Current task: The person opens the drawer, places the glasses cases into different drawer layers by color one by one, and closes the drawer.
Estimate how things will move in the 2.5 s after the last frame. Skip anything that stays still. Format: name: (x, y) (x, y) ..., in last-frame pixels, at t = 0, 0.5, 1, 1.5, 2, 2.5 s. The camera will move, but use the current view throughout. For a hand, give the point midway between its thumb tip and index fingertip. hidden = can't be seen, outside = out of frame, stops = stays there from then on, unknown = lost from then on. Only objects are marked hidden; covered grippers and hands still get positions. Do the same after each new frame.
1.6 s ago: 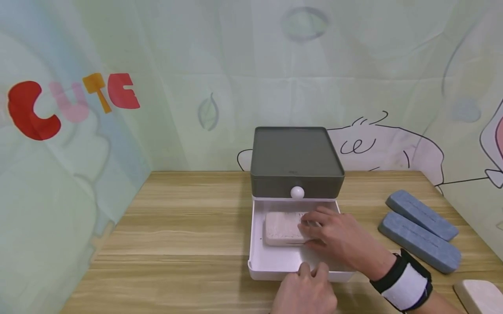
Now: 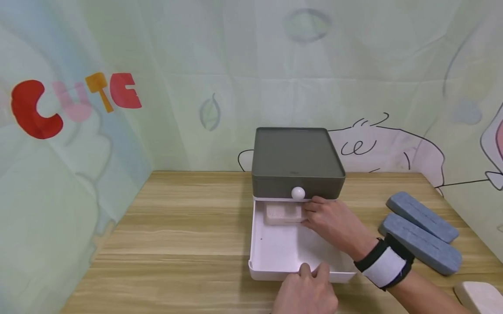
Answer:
right hand: (294, 219) (296, 216) (294, 217) (317, 224) (351, 231) (380, 254)

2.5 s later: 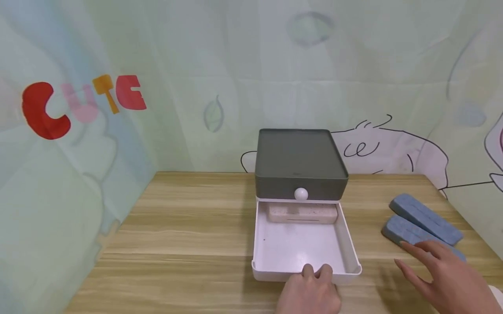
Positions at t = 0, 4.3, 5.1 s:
pale pink glasses case: (498, 296) (455, 287) (430, 271)
right hand: (382, 255) (433, 278) (403, 263)

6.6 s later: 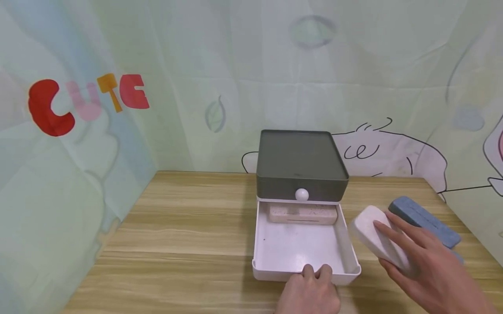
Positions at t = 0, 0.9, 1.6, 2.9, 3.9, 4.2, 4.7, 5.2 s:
pale pink glasses case: (387, 242) (352, 233) (337, 230) (310, 229) (304, 237) (304, 238) stops
white drawer with yellow knob: (303, 249) (303, 249) (303, 249) (301, 254) (301, 259) stops
right hand: (365, 244) (333, 236) (321, 235) (293, 237) (284, 244) (282, 246) stops

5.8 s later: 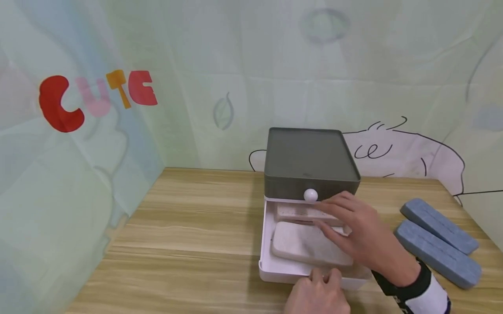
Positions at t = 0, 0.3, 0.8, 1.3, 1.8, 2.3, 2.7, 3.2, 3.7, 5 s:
white drawer with yellow knob: (310, 265) (310, 265) (310, 265) (309, 265) (309, 265) (307, 264) (307, 263) (306, 261) (306, 258) (304, 252)
left hand: (323, 301) (322, 299) (323, 301) (323, 299) (320, 287) (320, 280) (321, 277) (320, 275) (319, 271) (315, 263)
right hand: (303, 216) (320, 192) (331, 184) (334, 183) stops

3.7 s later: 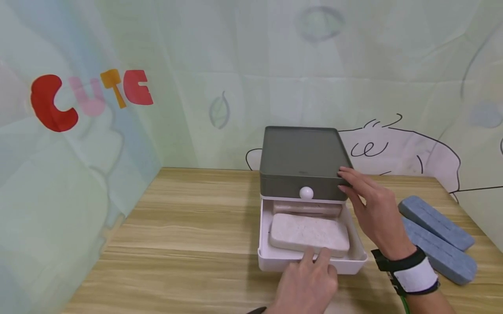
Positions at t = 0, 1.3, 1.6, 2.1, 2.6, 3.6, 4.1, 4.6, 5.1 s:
white drawer with yellow knob: (302, 256) (300, 250) (300, 248) (298, 242) (297, 239) (304, 230) (304, 226) (303, 222) (303, 219)
left hand: (315, 269) (311, 261) (310, 259) (305, 258) (303, 253) (299, 241) (296, 237) (296, 231) (295, 228)

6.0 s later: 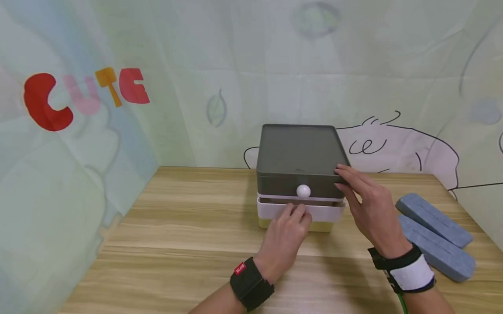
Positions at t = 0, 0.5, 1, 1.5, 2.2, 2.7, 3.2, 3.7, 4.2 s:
left hand: (293, 221) (293, 217) (294, 215) (293, 218) (286, 230) stops

